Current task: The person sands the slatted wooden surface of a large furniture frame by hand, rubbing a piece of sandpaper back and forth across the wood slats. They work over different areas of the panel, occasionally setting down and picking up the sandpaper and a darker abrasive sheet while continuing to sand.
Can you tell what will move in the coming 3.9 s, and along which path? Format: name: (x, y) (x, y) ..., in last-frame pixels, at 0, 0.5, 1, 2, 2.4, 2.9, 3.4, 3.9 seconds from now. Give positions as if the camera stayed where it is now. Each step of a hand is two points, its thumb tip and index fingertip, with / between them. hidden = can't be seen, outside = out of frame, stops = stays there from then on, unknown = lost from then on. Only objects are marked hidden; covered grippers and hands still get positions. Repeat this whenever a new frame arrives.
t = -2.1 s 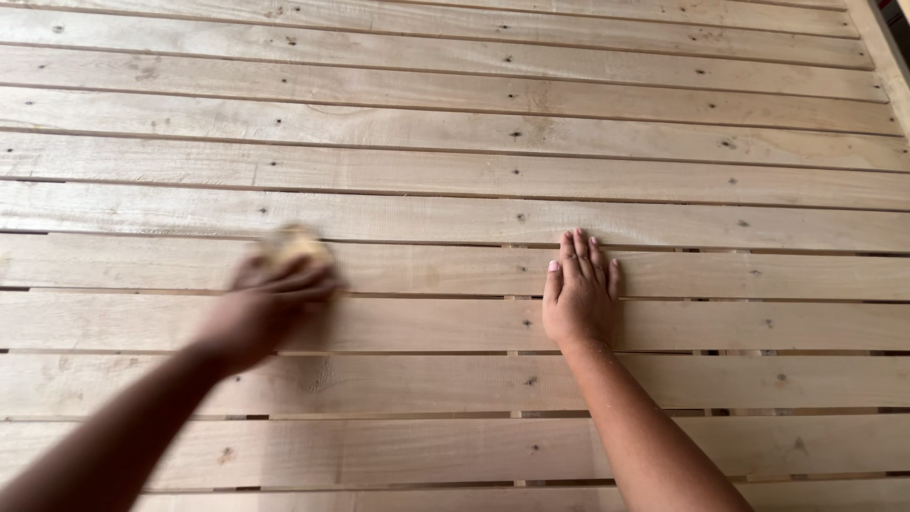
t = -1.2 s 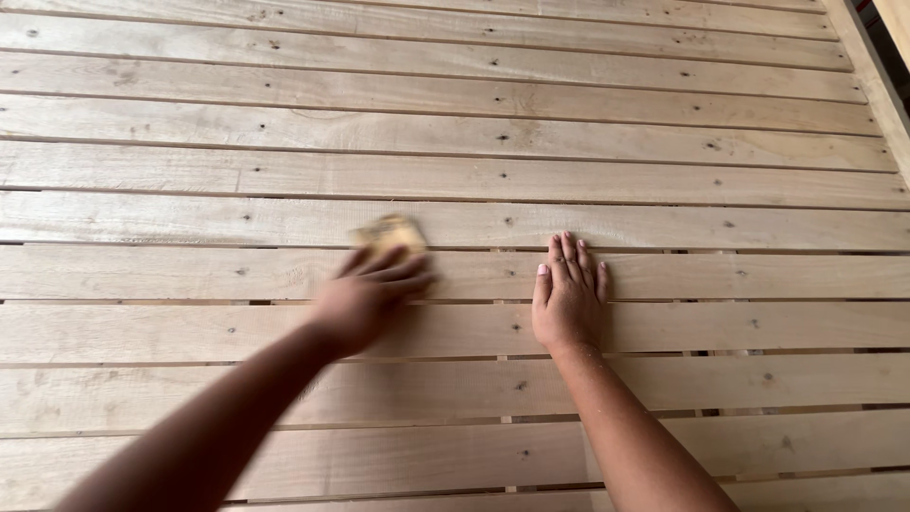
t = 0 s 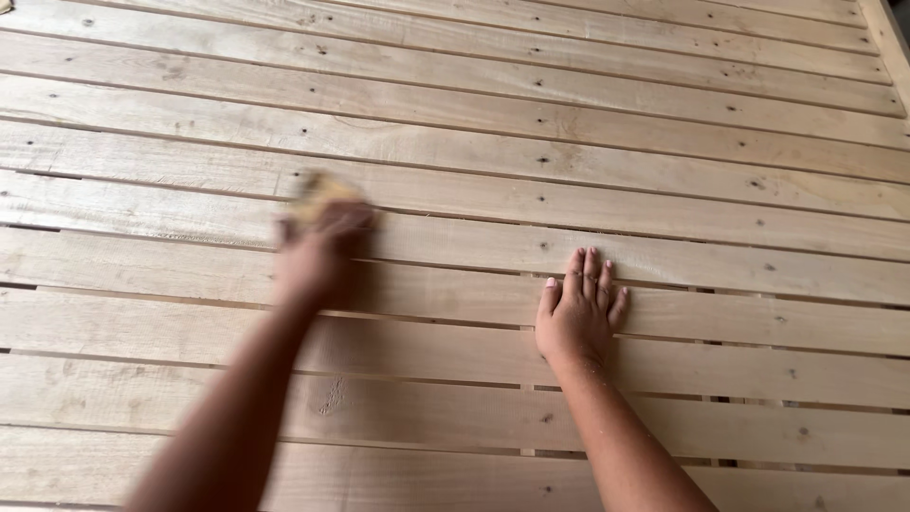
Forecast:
small tan-backed sandpaper piece: (330, 203) (432, 233) (456, 207) (474, 200) (356, 174) (342, 173) (523, 205) (231, 201)
left hand: (339, 241)/(362, 206) (452, 276)/(469, 245) (484, 263)/(495, 230) (506, 236)/(522, 210) (395, 188)/(410, 155) (380, 202)/(392, 165) (564, 244)/(577, 214) (288, 207)/(297, 169)

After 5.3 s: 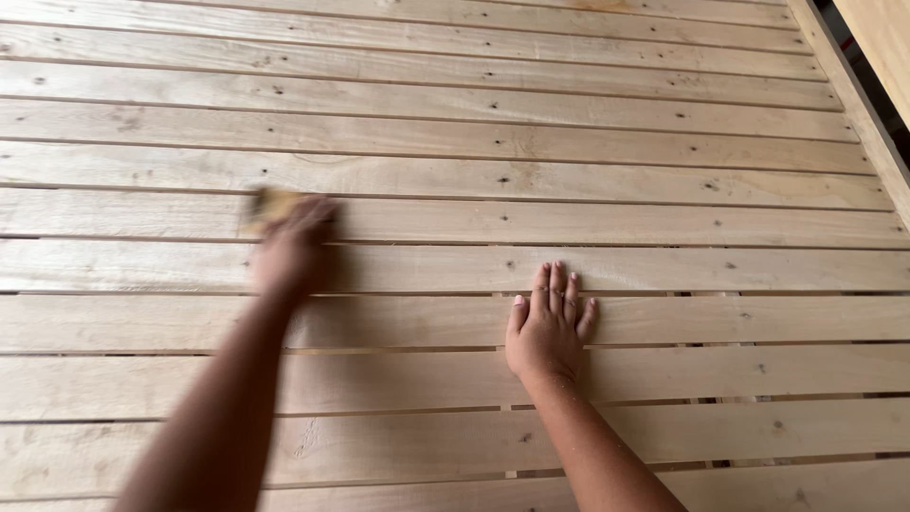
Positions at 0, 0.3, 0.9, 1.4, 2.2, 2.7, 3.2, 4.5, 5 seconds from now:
small tan-backed sandpaper piece: (282, 213) (303, 244) (147, 289) (541, 321) (569, 258) (441, 231) (361, 218) (312, 203) (278, 292)
left hand: (321, 233)/(329, 201) (334, 261)/(355, 224) (204, 275)/(208, 242) (524, 300)/(532, 303) (261, 274)/(227, 241) (258, 278)/(224, 245) (264, 276)/(238, 242) (187, 268)/(165, 236) (195, 269)/(171, 237)
right hand: (524, 299)/(550, 263) (528, 293)/(551, 260) (532, 288)/(548, 260) (605, 325)/(598, 299) (533, 278)/(545, 241) (415, 267)/(416, 230) (330, 232)/(338, 193) (278, 230)/(293, 192) (245, 328)/(248, 273)

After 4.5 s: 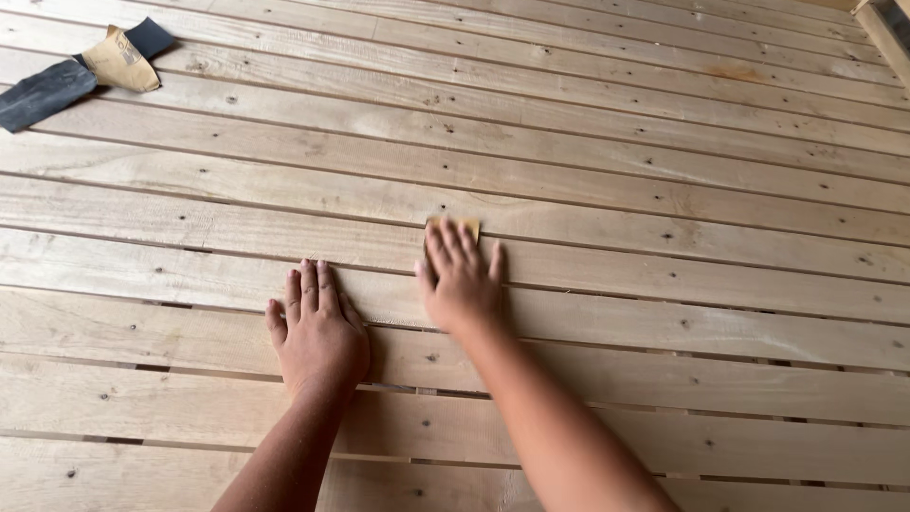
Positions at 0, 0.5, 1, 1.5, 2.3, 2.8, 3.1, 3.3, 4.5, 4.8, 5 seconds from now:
small tan-backed sandpaper piece: (454, 239) (437, 329) (433, 328) (430, 314) (421, 315) (444, 299) (430, 337) (431, 308) (426, 300) (421, 385) (419, 357)
left hand: (340, 294)/(317, 260) (346, 295)/(322, 261) (346, 296)/(321, 260) (342, 297)/(317, 259) (345, 294)/(320, 260) (345, 294)/(320, 259) (343, 296)/(317, 259) (336, 294)/(312, 258) (349, 284)/(325, 247) (343, 332)/(352, 290) (202, 303)/(196, 260)
right hand: (422, 263)/(433, 226) (400, 361)/(411, 307) (398, 396)/(421, 335) (388, 349)/(403, 301) (391, 352)/(397, 311) (394, 336)/(432, 291) (380, 379)/(411, 330) (373, 352)/(414, 296) (398, 342)/(394, 307) (385, 437)/(392, 387) (376, 394)/(393, 347)

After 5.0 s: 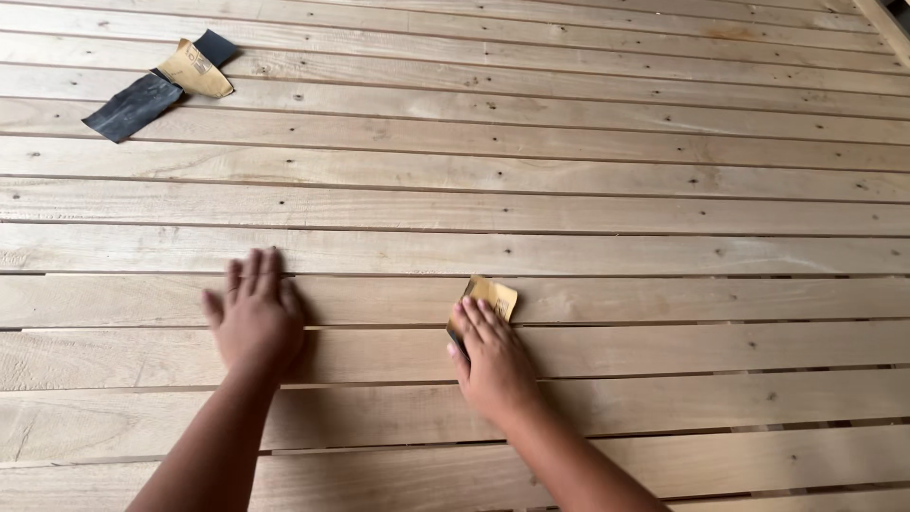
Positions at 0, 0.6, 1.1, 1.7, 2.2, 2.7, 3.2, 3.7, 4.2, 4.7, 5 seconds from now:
small tan-backed sandpaper piece: (483, 307) (452, 306) (435, 311) (423, 296) (415, 318) (390, 324) (314, 276) (411, 270) (268, 272) (459, 268) (269, 272)
left hand: (289, 280)/(276, 244) (280, 285)/(259, 253) (278, 284)/(257, 252) (278, 287)/(256, 254) (279, 285)/(257, 252) (335, 309)/(325, 277) (329, 300)/(329, 289) (443, 292)/(450, 263) (299, 290)/(310, 262) (473, 300)/(484, 280) (304, 292)/(314, 265)
right hand: (451, 342)/(458, 302) (427, 342)/(428, 304) (407, 354)/(412, 309) (372, 337)/(399, 287) (386, 361)/(396, 322) (388, 369)/(374, 352) (485, 312)/(490, 288) (529, 301)/(541, 268) stops

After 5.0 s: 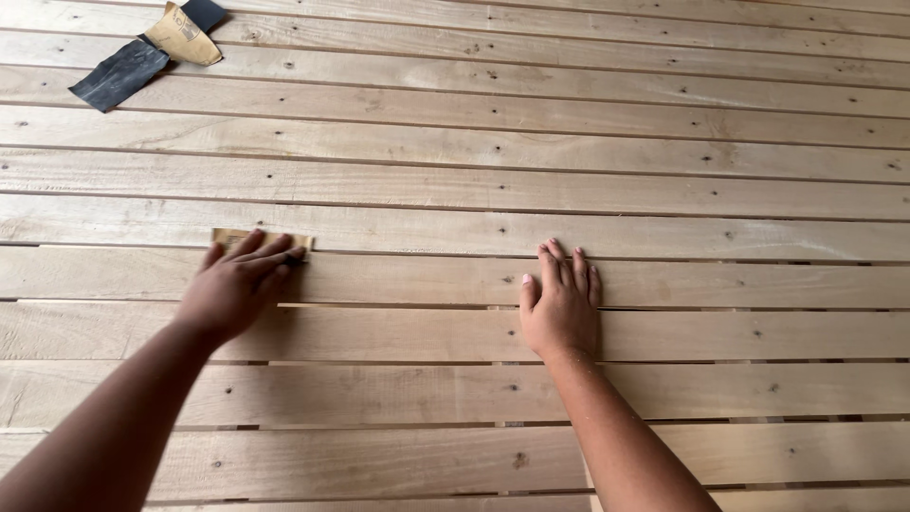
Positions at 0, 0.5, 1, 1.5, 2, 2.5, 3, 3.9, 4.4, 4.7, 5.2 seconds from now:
small tan-backed sandpaper piece: (260, 247) (330, 238) (466, 238) (403, 229) (382, 259) (366, 282) (387, 249) (425, 237) (446, 227) (444, 245) (457, 244)
left hand: (296, 268)/(307, 241) (344, 268)/(365, 252) (476, 272)/(492, 257) (437, 258)/(437, 226) (423, 290)/(416, 249) (416, 306)/(410, 263) (430, 282)/(424, 238) (471, 274)/(459, 233) (492, 266)/(481, 225) (481, 294)/(481, 249) (493, 289)/(495, 246)
right hand: (530, 278)/(545, 246) (530, 280)/(545, 247) (532, 281)/(545, 249) (529, 283)/(544, 249) (528, 282)/(544, 249) (529, 281)/(545, 248) (510, 283)/(547, 247) stops

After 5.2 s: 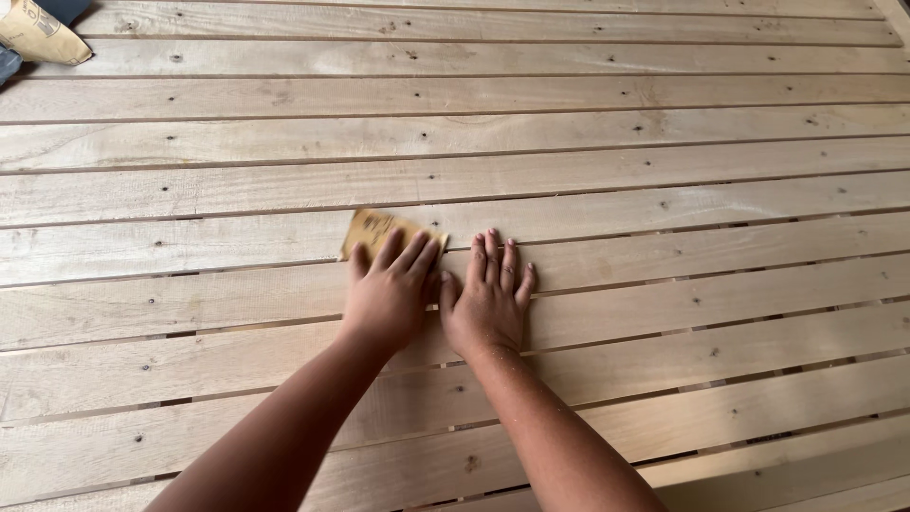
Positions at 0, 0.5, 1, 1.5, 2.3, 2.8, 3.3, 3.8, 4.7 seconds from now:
small tan-backed sandpaper piece: (392, 239) (124, 254) (343, 210) (397, 186) (410, 195) (327, 198) (165, 211) (364, 167) (279, 164)
left hand: (435, 282)/(433, 237) (198, 253)/(182, 214) (374, 248)/(384, 217) (429, 228)/(436, 189) (440, 227)/(444, 202) (370, 228)/(371, 197) (214, 209)/(216, 185) (404, 196)/(401, 173) (314, 193)/(326, 164)
right hand: (450, 276)/(485, 235) (451, 272)/(486, 232) (461, 273)/(489, 233) (458, 277)/(490, 236) (449, 249)/(467, 204) (444, 248)/(467, 204) (445, 248)/(470, 206) (448, 251)/(472, 209) (448, 253)/(483, 212)

